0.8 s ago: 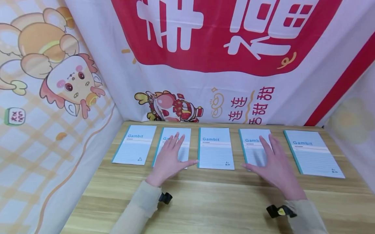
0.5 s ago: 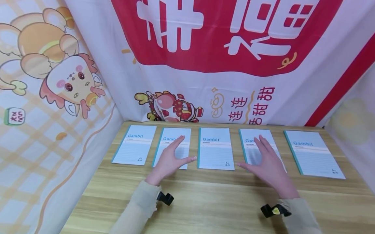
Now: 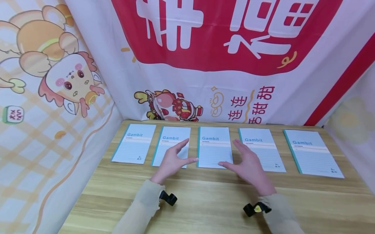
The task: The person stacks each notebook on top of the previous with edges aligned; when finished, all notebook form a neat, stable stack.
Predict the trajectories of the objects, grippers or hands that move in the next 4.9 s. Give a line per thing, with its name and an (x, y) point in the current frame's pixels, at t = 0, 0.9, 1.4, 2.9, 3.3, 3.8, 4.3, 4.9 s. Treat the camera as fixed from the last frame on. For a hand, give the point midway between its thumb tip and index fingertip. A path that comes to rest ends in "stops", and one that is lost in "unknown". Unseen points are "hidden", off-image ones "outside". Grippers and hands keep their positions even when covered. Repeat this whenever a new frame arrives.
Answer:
light blue Gambit notebook: (172, 146) (172, 146) (172, 146) (172, 148) (171, 155) (172, 162) stops
left hand: (191, 147) (173, 146) (158, 147) (160, 164) (158, 172) (158, 178) (151, 168) (153, 163)
right hand: (224, 151) (193, 152) (183, 155) (176, 167) (176, 177) (178, 184) (185, 172) (184, 173)

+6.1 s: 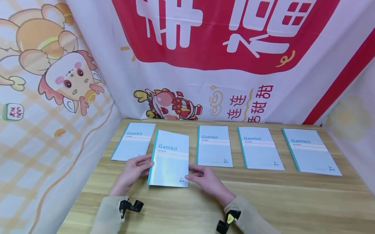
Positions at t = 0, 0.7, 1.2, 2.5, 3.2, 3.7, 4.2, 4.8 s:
light blue Gambit notebook: (171, 158) (176, 152) (180, 148) (199, 141) (208, 138) (214, 132) (215, 135) (215, 139)
left hand: (150, 158) (156, 153) (161, 149) (178, 147) (185, 152) (191, 147) (194, 147) (195, 150)
right hand: (184, 170) (187, 166) (193, 163) (214, 152) (223, 148) (228, 142) (229, 144) (228, 147)

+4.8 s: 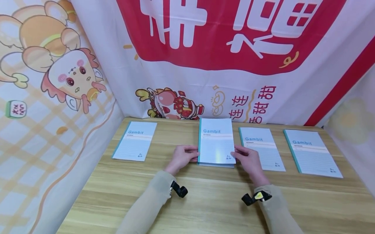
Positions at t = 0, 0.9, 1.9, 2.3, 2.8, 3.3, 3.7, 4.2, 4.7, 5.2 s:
left hand: (197, 150) (196, 154) (196, 155) (197, 155) (197, 155) (196, 155) (197, 155) (196, 155) (185, 147) (169, 143)
right hand: (230, 148) (229, 150) (229, 151) (230, 151) (228, 154) (227, 154) (228, 156) (228, 156) (232, 145) (222, 144)

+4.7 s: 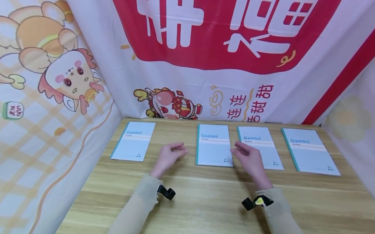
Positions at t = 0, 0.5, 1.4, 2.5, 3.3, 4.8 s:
light blue Gambit notebook: (134, 141) (134, 141) (134, 141) (134, 141) (137, 140) (150, 148)
left hand: (183, 147) (167, 142) (136, 149) (119, 144) (120, 147) (134, 157)
right hand: (231, 144) (221, 144) (184, 156) (154, 156) (147, 154) (160, 165)

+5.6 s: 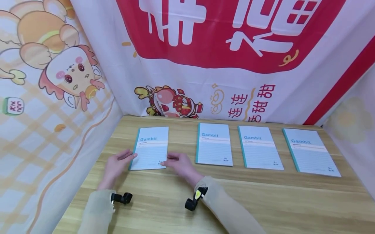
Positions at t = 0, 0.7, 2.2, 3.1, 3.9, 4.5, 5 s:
light blue Gambit notebook: (150, 148) (150, 148) (150, 142) (159, 133) (170, 132) (181, 133) (188, 131)
left hand: (129, 151) (130, 149) (132, 141) (140, 134) (151, 133) (162, 133) (168, 134)
right hand: (161, 157) (162, 153) (163, 153) (171, 149) (184, 147) (195, 146) (204, 142)

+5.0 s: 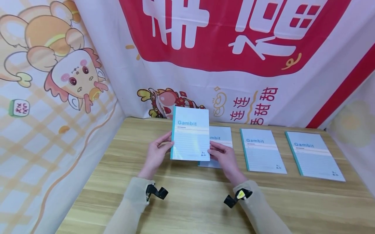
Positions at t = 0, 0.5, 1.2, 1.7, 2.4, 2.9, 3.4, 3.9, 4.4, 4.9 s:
light blue Gambit notebook: (190, 133) (198, 135) (209, 139) (214, 142) (218, 142) (216, 144) stops
left hand: (170, 136) (178, 139) (187, 143) (193, 146) (198, 145) (197, 147) stops
right hand: (206, 145) (213, 145) (224, 149) (229, 152) (232, 151) (231, 152) (230, 152) stops

